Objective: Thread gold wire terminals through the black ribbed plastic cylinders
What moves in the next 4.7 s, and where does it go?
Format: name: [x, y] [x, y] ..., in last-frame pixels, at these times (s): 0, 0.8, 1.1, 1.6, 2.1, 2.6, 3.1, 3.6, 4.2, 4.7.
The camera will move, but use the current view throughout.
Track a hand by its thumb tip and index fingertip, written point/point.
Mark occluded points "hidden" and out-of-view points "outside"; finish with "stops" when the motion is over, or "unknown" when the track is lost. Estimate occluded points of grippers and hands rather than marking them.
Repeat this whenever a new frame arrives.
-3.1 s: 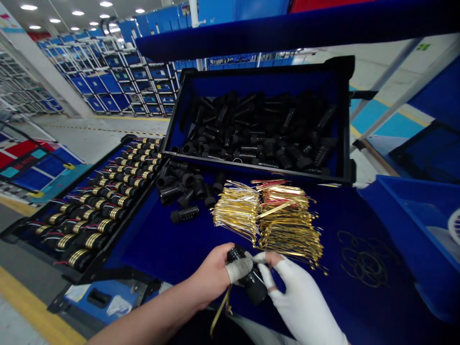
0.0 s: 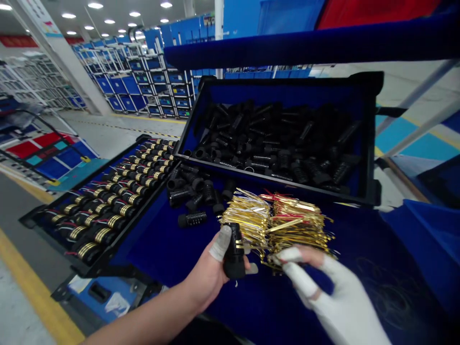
black ribbed plastic cylinder: [234, 252] [234, 258] [252, 281] [256, 282] [262, 300] [260, 290] [266, 281] [285, 297] [274, 250] [282, 247]
gold terminal with red wire: [277, 261] [275, 261] [300, 289] [282, 312] [234, 329] [243, 326] [272, 328] [349, 303] [332, 255] [297, 236]
gold terminal with black wire: [239, 245] [270, 245] [293, 272] [274, 315] [228, 335] [235, 331] [264, 330] [338, 290] [330, 247] [297, 231]
left hand: [225, 225]/[243, 235] [250, 253]/[247, 244] [257, 271]/[253, 253] [259, 267]/[261, 253] [283, 299]/[275, 292] [276, 278]/[266, 281] [253, 245]/[263, 263] [315, 335]/[283, 276] [297, 243]/[274, 219] [290, 219]/[284, 219]

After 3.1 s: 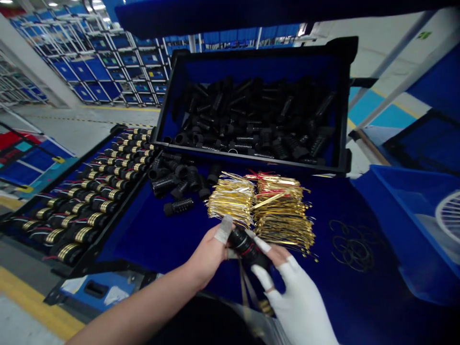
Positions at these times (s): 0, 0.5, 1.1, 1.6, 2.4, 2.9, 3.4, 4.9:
black ribbed plastic cylinder: [249, 252] [263, 262] [252, 222] [260, 218] [249, 221] [265, 229] [272, 248] [296, 274]
gold terminal with red wire: [253, 290] [317, 257] [301, 218] [273, 206] hidden hidden hidden hidden
gold terminal with black wire: [247, 293] [309, 248] [300, 211] [272, 201] hidden hidden hidden hidden
left hand: [234, 221]/[246, 236] [287, 288]/[262, 244] [269, 211]/[251, 193] [264, 190]/[262, 193] [256, 192]/[256, 201] [279, 210]/[281, 214] [283, 224]/[288, 233] [331, 307]/[312, 251]
right hand: [261, 264]/[255, 244] [279, 248]/[281, 246] [272, 229]/[249, 240] [279, 233]/[262, 232] [300, 240]/[290, 220] [368, 236]/[355, 224] [366, 281]/[348, 250] [305, 284]/[305, 259]

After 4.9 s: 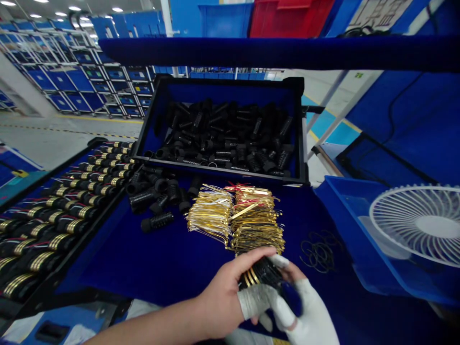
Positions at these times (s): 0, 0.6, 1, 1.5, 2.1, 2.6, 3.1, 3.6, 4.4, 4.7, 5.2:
black ribbed plastic cylinder: [262, 278] [262, 308] [254, 281] [260, 270] [271, 281] [255, 290] [261, 276] [267, 282] [198, 257] [185, 241] [177, 236]
left hand: [282, 302]/[274, 254] [276, 296]/[272, 257] [252, 250]/[274, 273] [291, 286]/[265, 243] [284, 296]/[274, 252] [249, 251]/[277, 275] [294, 301]/[262, 246] [278, 299]/[272, 255] [203, 267]/[205, 245] [166, 238]/[170, 220] [144, 224]/[151, 207]
right hand: [271, 287]/[272, 262] [263, 316]/[265, 278] [318, 271]/[304, 255] [297, 292]/[291, 278] [273, 290]/[273, 264] [336, 278]/[335, 261] [296, 303]/[294, 293] [269, 286]/[272, 260] [224, 250]/[217, 236] [218, 187]/[214, 185] [209, 182]/[207, 182]

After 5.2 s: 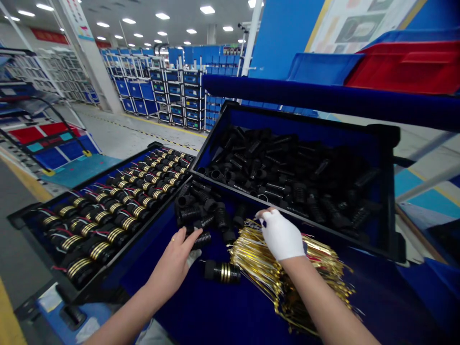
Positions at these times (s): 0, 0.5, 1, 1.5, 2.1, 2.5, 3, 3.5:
black ribbed plastic cylinder: [199, 240] [234, 281] [276, 342] outside outside outside outside outside
gold terminal with white wire: [253, 222] [293, 276] outside outside outside outside outside outside
left hand: [193, 248]/[201, 230] [228, 265]/[252, 281] [271, 293]/[303, 343] [294, 320]/[305, 327] [296, 323]/outside outside outside outside
right hand: [263, 219]/[260, 217] [304, 271]/[306, 268] outside outside outside outside outside outside

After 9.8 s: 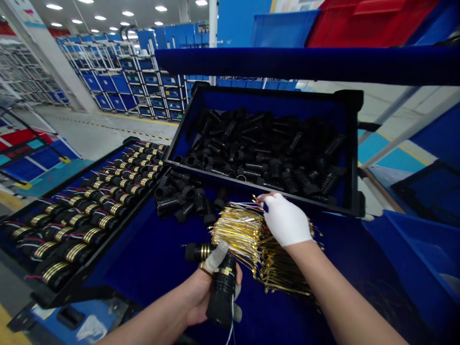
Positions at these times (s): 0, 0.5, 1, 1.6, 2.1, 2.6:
black ribbed plastic cylinder: [223, 289] [224, 286] [225, 272] [234, 279] [238, 289] [234, 292]
gold terminal with white wire: [209, 269] [215, 273] [255, 265] [240, 267] [255, 270] [272, 273]
gold terminal with black wire: [213, 273] [217, 276] [257, 271] [240, 273] [255, 276] [272, 278]
gold terminal with red wire: hidden [293, 252] [273, 219] [267, 289] [260, 294] [274, 294]
left hand: [220, 242]/[239, 283] [227, 248]/[239, 273] [220, 243]/[238, 257] [228, 252]/[245, 260] [271, 316]/[251, 282] [247, 281]/[246, 270]
right hand: [268, 204]/[263, 200] [311, 223]/[307, 219] [276, 223]/[276, 222] [275, 290]/[276, 288] [256, 307]/[256, 309] [302, 293]/[293, 278]

